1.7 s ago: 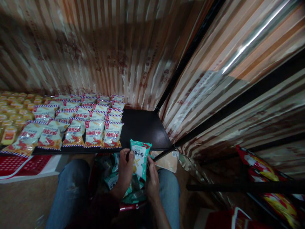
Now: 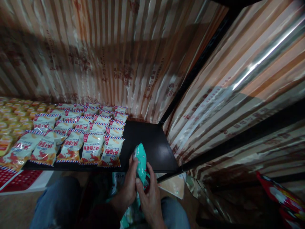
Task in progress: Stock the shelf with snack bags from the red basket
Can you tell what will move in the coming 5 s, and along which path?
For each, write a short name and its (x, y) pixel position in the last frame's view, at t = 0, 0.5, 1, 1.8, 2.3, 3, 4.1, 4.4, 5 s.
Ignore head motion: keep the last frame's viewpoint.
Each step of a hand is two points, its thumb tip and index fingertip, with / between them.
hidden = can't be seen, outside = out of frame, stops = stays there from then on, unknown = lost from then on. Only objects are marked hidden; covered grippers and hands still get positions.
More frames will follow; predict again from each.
teal and white snack bag: (140, 164) (143, 153) (141, 144) (138, 129) (135, 123) (133, 120) stops
left hand: (136, 159)/(138, 153) (140, 154)/(136, 148) (139, 148)/(137, 141) (139, 137)/(135, 132) (139, 129)/(140, 126) (135, 128)/(136, 123) (134, 127)/(136, 123) (140, 126)/(138, 120) (141, 144)/(139, 136)
right hand: (139, 179)/(147, 165) (147, 163)/(149, 157) (145, 152)/(145, 149) (141, 136)/(142, 134) (136, 129)/(138, 127) (135, 124)/(136, 123) (134, 125)/(136, 120) (135, 125)/(136, 121) (139, 135)/(140, 131)

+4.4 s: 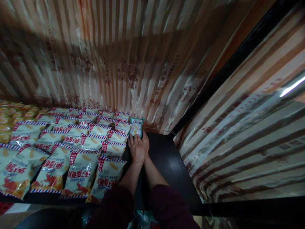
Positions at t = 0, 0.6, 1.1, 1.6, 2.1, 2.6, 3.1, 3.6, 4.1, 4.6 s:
left hand: (145, 139)/(143, 130) (147, 169)/(144, 155) outside/(119, 216) outside/(108, 228) outside outside outside (104, 220)/(108, 220) (102, 212)/(102, 216) (105, 218)/(107, 217)
right hand: (138, 137)/(140, 130) (143, 151)/(145, 145) outside/(127, 219) outside/(124, 219) outside/(120, 225) outside/(117, 228) outside outside outside outside

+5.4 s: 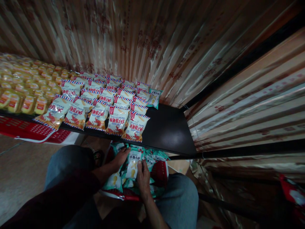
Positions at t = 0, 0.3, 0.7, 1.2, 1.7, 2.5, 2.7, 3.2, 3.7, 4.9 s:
teal and white snack bag: (133, 165) (136, 164) (138, 163) (131, 165) (131, 168) (132, 169) (135, 167) (141, 166) (147, 172) (162, 156)
right hand: (140, 162)/(137, 161) (143, 163)/(141, 161) (144, 165)/(145, 161) (144, 170)/(140, 162) (141, 168)/(141, 161) (141, 171)/(138, 168) (141, 173)/(141, 166) (140, 178)/(145, 166) (148, 177)/(150, 167) (165, 164)/(161, 160)

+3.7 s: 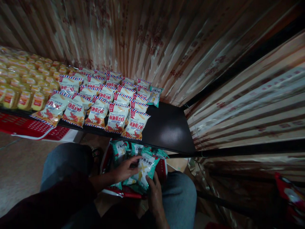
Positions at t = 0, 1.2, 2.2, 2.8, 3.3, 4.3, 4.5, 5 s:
teal and white snack bag: (146, 170) (161, 155) (164, 122) (159, 110) (156, 107) stops
left hand: (140, 171)/(142, 159) (150, 161)/(155, 151) (157, 141)/(161, 128) (157, 134)/(159, 120) (156, 129)/(156, 117) (155, 127)/(154, 117) (157, 129)/(157, 118) (143, 143)/(149, 131)
right hand: (148, 175)/(149, 166) (165, 163)/(161, 158) (168, 126)/(162, 127) (163, 114)/(159, 116) (162, 110)/(158, 110) (161, 107)/(165, 106) (166, 112)/(169, 110) (149, 131)/(153, 122)

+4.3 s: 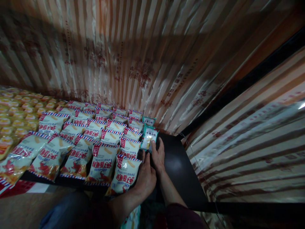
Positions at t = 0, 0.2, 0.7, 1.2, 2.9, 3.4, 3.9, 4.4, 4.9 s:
left hand: (149, 169)/(147, 153) (151, 173)/(150, 155) (132, 205)/(140, 186) (120, 194)/(132, 177) (123, 191)/(126, 174) (120, 188)/(126, 174) (120, 188)/(125, 174) (107, 186)/(108, 166) (109, 191)/(113, 174)
right hand: (154, 141)/(158, 138) (159, 149)/(162, 144) (140, 181)/(146, 164) (138, 172)/(144, 160) (136, 165)/(141, 162) (131, 165)/(138, 157) (134, 163)/(139, 156) (133, 163)/(139, 156) (134, 170)/(143, 159)

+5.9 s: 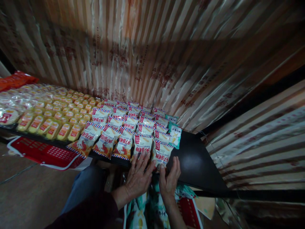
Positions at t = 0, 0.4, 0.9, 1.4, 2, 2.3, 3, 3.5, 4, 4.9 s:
white and orange snack bag with striped edges: (86, 139) (86, 139) (88, 137) (88, 137) (91, 131) (89, 132) (91, 133) (90, 132) (87, 132) (89, 128)
left hand: (150, 174)/(156, 161) (117, 157)/(121, 144) (90, 143)/(88, 133) (90, 142)/(87, 132) (97, 135)/(91, 125) (101, 137)/(95, 126) (106, 139)/(104, 129) (100, 139)/(94, 128) (98, 139)/(88, 129) (103, 138)/(92, 127)
right hand: (163, 166)/(174, 157) (136, 170)/(142, 156) (105, 158)/(105, 144) (104, 156)/(103, 142) (109, 150)/(107, 136) (109, 149)/(108, 136) (115, 149)/(114, 135) (116, 145)/(113, 134) (99, 122)/(97, 123) (97, 116)/(96, 120)

